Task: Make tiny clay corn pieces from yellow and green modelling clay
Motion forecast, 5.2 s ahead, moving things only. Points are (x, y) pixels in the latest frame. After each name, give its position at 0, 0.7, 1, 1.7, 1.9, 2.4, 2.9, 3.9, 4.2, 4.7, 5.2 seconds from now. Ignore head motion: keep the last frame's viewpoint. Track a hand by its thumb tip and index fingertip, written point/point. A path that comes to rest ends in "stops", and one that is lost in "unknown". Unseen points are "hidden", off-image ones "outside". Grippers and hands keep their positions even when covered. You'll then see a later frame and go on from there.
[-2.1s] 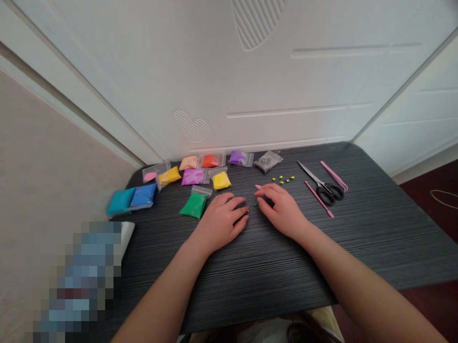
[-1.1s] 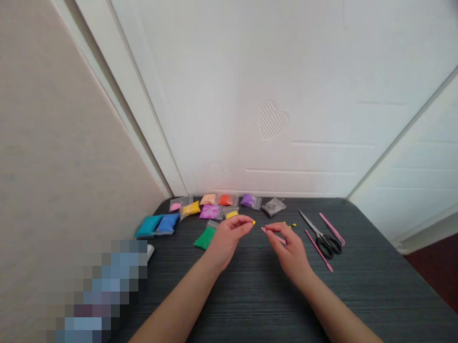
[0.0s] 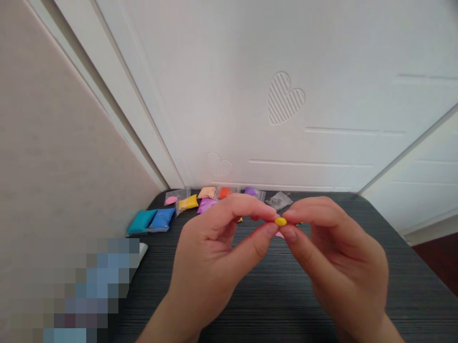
small yellow clay piece: (281, 222) (282, 227) (276, 224) (270, 222) (266, 223) (269, 221) (273, 223) (288, 240) stops
left hand: (274, 226)/(279, 215) (279, 232)/(274, 204) (275, 227)/(274, 203) (268, 228)/(272, 214) (260, 221)/(264, 202) (266, 226)/(261, 197) (269, 227)/(261, 200) (281, 244)/(280, 209) (281, 242)/(278, 210) (279, 242)/(277, 205) (278, 240)/(277, 205)
right hand: (286, 235)/(286, 220) (292, 238)/(288, 222) (300, 234)/(290, 221) (306, 226)/(297, 217) (309, 225)/(297, 216) (310, 226)/(297, 218) (309, 227)/(298, 217) (295, 251)/(294, 238) (293, 248)/(291, 234) (290, 250)/(286, 236) (292, 248)/(289, 233)

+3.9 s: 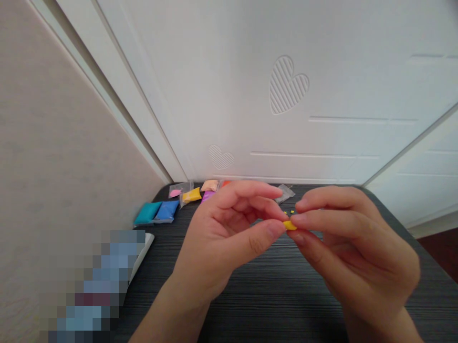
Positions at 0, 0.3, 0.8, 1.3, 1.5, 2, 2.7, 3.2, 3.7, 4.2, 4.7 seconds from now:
left hand: (282, 229)/(281, 194) (282, 228)/(279, 195) (280, 227)/(278, 191) (279, 226)/(278, 191) (278, 224)/(277, 191) (278, 223)/(276, 193) (279, 224)/(275, 192) (283, 230)/(282, 196) (279, 226)/(275, 193) (276, 221)/(275, 192) (283, 227)/(276, 191)

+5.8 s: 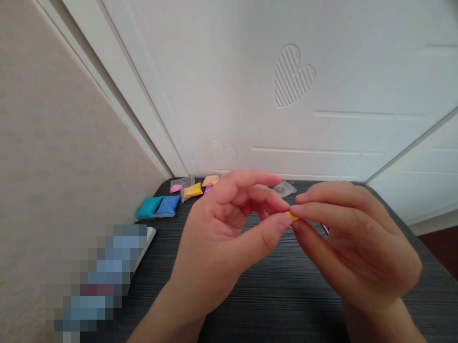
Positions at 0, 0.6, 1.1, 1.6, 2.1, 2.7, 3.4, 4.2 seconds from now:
small yellow clay piece: (291, 216) (300, 216) (297, 217) (295, 221) (290, 219) (288, 214) (258, 239) (260, 236)
left hand: (289, 217)/(283, 180) (284, 215)/(279, 181) (287, 223)/(283, 183) (286, 227)/(287, 186) (288, 226)/(284, 180) (289, 224)/(284, 177) (258, 241)/(262, 228) (253, 243)/(260, 231)
right hand: (294, 225)/(296, 211) (301, 229)/(305, 215) (302, 228)/(303, 216) (300, 230)/(302, 218) (299, 229)/(298, 216) (304, 227)/(302, 215) (276, 240)/(268, 232) (276, 245)/(270, 232)

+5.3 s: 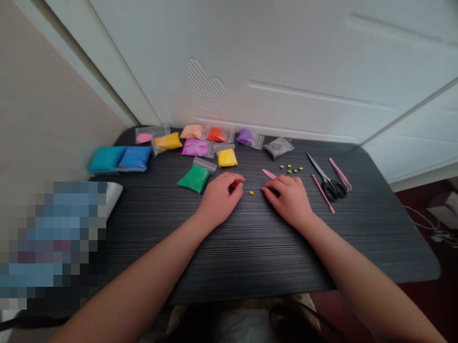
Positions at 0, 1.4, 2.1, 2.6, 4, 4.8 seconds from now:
pink plastic clay knife: (272, 175) (272, 175) (276, 178) (276, 186) (270, 189) (281, 181)
left hand: (242, 185)/(245, 182) (244, 184)/(249, 183) (253, 186)/(257, 185) (252, 184)/(255, 183) (252, 185)/(255, 185) (264, 189)/(264, 189)
right hand: (267, 188)/(266, 188) (270, 212)/(266, 191) (282, 181)/(280, 182) (280, 196)/(276, 186) (275, 201)/(268, 191) (284, 192)/(278, 180)

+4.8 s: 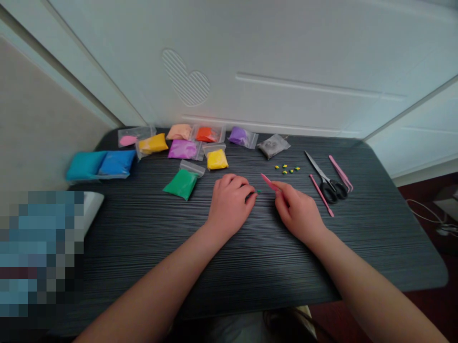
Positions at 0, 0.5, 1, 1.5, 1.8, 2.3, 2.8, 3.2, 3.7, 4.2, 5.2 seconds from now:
small yellow clay piece: (243, 197) (243, 197) (243, 197) (243, 197) (243, 197) (242, 198) (247, 212) stops
tiny green clay piece: (258, 191) (258, 191) (258, 191) (258, 191) (258, 191) (258, 191) (258, 191) (258, 191) (258, 187) (255, 183) (248, 174)
tiny green clay piece: (255, 191) (236, 176) hidden hidden hidden hidden hidden hidden hidden hidden hidden
pink plastic clay knife: (274, 187) (272, 183) (272, 185) (271, 185) (262, 181) (262, 181) (262, 181) (262, 181) (262, 181) (267, 183) (277, 188)
left hand: (256, 195)/(256, 194) (236, 180)/(236, 172) (242, 185)/(242, 183) (238, 183)/(241, 178) (230, 178)/(229, 174) (228, 177)/(229, 171) (240, 188)/(245, 179) (244, 190)/(244, 191) (243, 193)/(250, 186) (243, 191)/(242, 191) (252, 191)/(255, 190)
right hand: (279, 197)/(272, 184) (278, 195)/(271, 184) (278, 195)/(273, 185) (278, 195)/(273, 185) (259, 206)/(257, 195) (247, 202)/(246, 200) (253, 215)/(249, 212) (262, 206)/(257, 201) (262, 196)/(260, 188) (253, 184)/(250, 182) (280, 195)/(274, 192)

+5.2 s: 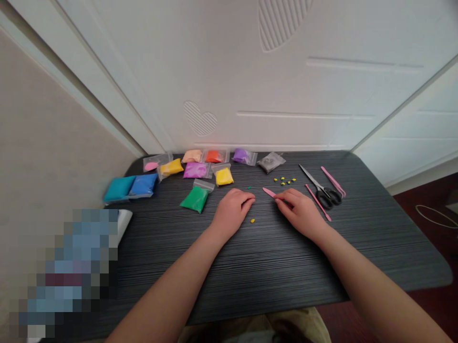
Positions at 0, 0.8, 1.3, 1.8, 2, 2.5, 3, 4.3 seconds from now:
left hand: (255, 201)/(257, 200) (258, 206)/(258, 203) (248, 207)/(249, 205) (250, 209)/(256, 203) (247, 211)/(258, 208) (246, 209)/(258, 207) (250, 213)/(260, 202) (256, 224)/(259, 204)

